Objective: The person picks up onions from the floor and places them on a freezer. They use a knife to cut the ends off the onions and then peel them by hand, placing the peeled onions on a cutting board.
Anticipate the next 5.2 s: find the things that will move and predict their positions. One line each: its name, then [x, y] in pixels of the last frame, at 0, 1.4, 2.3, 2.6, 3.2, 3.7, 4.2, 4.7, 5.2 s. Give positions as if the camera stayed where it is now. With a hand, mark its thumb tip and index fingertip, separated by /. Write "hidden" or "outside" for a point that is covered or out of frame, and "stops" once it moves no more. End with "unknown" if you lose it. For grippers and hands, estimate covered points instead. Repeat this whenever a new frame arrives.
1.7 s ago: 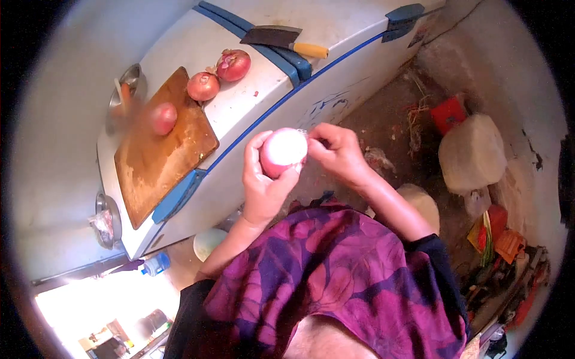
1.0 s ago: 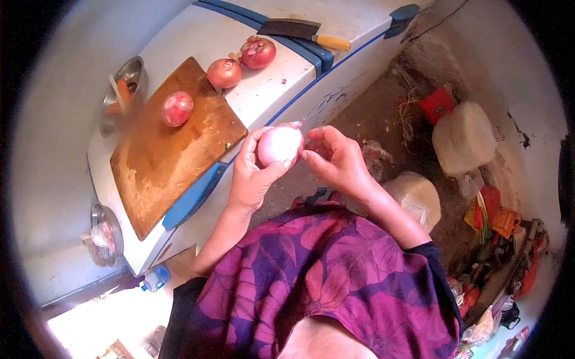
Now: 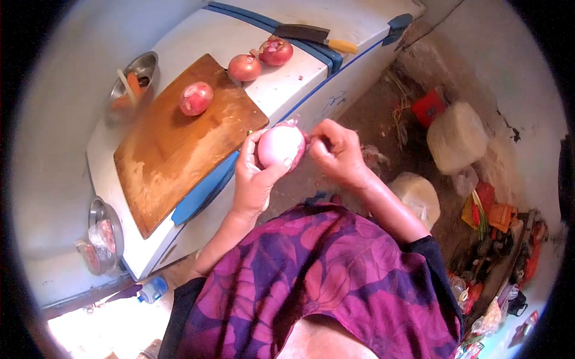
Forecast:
pale purple onion: [280, 148] [273, 156] [269, 145] [270, 144] [268, 143] [266, 141] [262, 141] stops
left hand: [290, 161]/[272, 131] [271, 172]/[268, 130] [282, 157]/[263, 129] [281, 159]/[262, 127] [261, 149]/[259, 121] [276, 153]/[255, 125] [262, 149]/[251, 120] [252, 142]/[243, 112] [269, 151]/[251, 120]
right hand: [314, 139]/[316, 140] [308, 132]/[313, 130] [291, 144]/[296, 142] [297, 140]/[298, 139] [321, 132]/[327, 130] [285, 146]/[290, 147] [294, 135]/[293, 136] [316, 121]/[319, 116] [283, 135]/[284, 134]

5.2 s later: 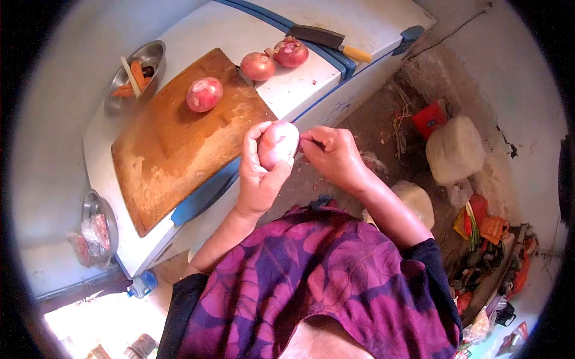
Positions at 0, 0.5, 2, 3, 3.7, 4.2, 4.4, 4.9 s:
pale purple onion: [279, 144] [282, 147] [261, 144] [257, 143] [263, 145] [264, 151] [270, 155] [311, 169]
left hand: [287, 159]/[271, 125] [273, 156]/[266, 124] [248, 146]/[262, 123] [258, 151]/[247, 124] [259, 151]/[257, 126] [279, 163]/[258, 133] [285, 165]/[264, 137] [293, 167]/[303, 141]
right hand: [301, 143]/[301, 142] [317, 135]/[318, 137] [323, 125]/[324, 120] [284, 146]/[288, 147] [297, 146]/[300, 137] [289, 153]/[287, 147] [292, 154]/[295, 152] [339, 155]/[342, 155]

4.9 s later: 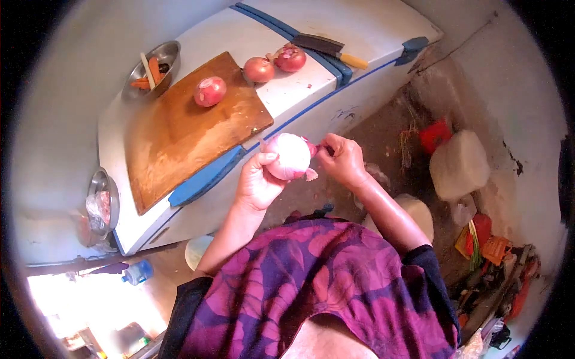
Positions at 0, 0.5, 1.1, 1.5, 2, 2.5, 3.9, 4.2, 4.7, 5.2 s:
pale purple onion: [287, 156] [331, 166] [349, 177] [341, 172] [334, 172] [317, 185] [336, 178] [328, 176] [340, 181] [331, 176]
left hand: [268, 150]/[285, 132] [320, 170]/[325, 147] [357, 192]/[337, 158] [336, 183]/[329, 152] [314, 176]/[331, 157] [300, 162]/[334, 174] [327, 164]/[340, 153] [314, 158]/[331, 152] [334, 165]/[343, 155] [313, 157]/[334, 152]
right hand: [320, 149]/[324, 149] [369, 161]/[375, 158] [362, 177]/[357, 174] [368, 171]/[369, 171] [368, 163]/[368, 161] [389, 151]/[390, 146] [352, 195]/[360, 184] [352, 201]/[358, 199] [355, 193]/[361, 189] [360, 210]/[365, 197]

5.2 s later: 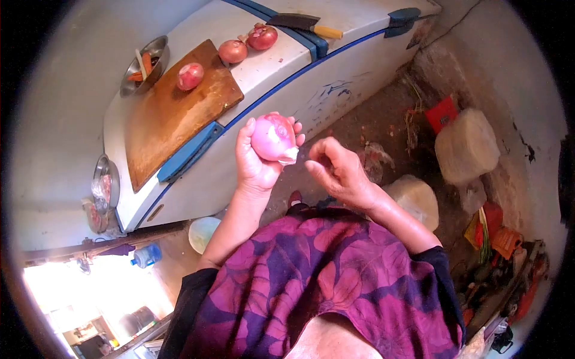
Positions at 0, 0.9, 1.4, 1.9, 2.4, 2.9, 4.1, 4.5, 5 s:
pale purple onion: [273, 137] [283, 153] [283, 157] [294, 163] [294, 155] [298, 156] [299, 157] [290, 151] [295, 151]
left hand: [250, 118]/[277, 114] [264, 131]/[296, 130] [277, 132]/[285, 135] [284, 138]/[299, 139] [295, 137]/[292, 132] [284, 132]/[303, 131] [289, 134]/[298, 134] [275, 121]/[301, 131] [288, 129]/[293, 130]
right hand: [307, 173]/[312, 159] [331, 148]/[339, 137] [305, 158]/[310, 151] [330, 143]/[331, 141] [315, 156]/[318, 148] [331, 145]/[336, 143] [323, 152]/[327, 151] [322, 147]/[324, 146] [318, 144]/[319, 142]

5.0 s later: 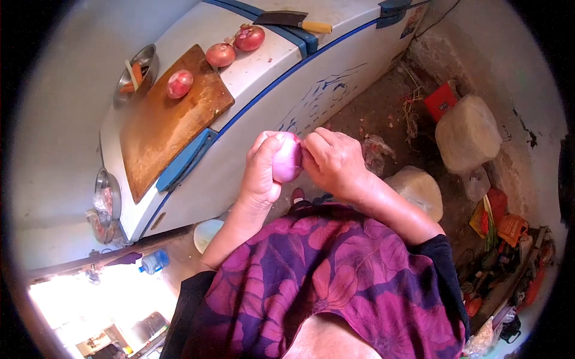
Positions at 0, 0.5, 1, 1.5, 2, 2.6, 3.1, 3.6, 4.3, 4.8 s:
pale purple onion: [286, 157] [288, 159] [290, 144] [289, 141] [293, 135] [284, 131] [268, 122] [277, 129] [283, 128] [260, 134]
left hand: [277, 135]/[283, 136] [274, 144]/[297, 136] [266, 123]/[298, 124] [266, 122]/[301, 119] [293, 130]/[295, 107] [268, 122]/[285, 103] [243, 107]/[275, 95] [253, 112]/[285, 105] [264, 114]/[285, 100] [235, 123]/[270, 115]
right hand: [309, 148]/[310, 147] [327, 129]/[331, 129] [344, 136]/[347, 133] [381, 120]/[378, 113] [318, 141]/[322, 134] [326, 128]/[325, 132] [368, 123]/[374, 121] [302, 153]/[311, 153] [298, 154]/[305, 149] [329, 128]/[325, 135]

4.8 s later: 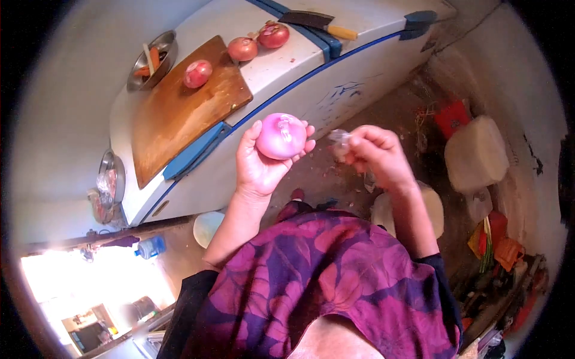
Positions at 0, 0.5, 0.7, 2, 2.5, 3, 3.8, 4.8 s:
pale purple onion: [280, 136] [182, 120] [155, 118] [148, 124] stops
large red onion with trimmed ends: [197, 74] [197, 74] [197, 74] [182, 86] [197, 86] [236, 77] [211, 97] [215, 98]
left hand: [256, 122]/[292, 118] [172, 111]/[184, 107] [155, 108]/[156, 109] [156, 75]/[187, 67] [173, 71]/[208, 70] [238, 102]/[214, 47] [211, 108]/[214, 79] [210, 101]/[219, 81]
right hand: [350, 139]/[345, 145] [365, 138]/[373, 139] [347, 134]/[353, 131] [193, 95]/[207, 77] [259, 69]/[264, 66] [235, 86]/[258, 61] [231, 97]/[233, 94] [235, 98]/[238, 93]

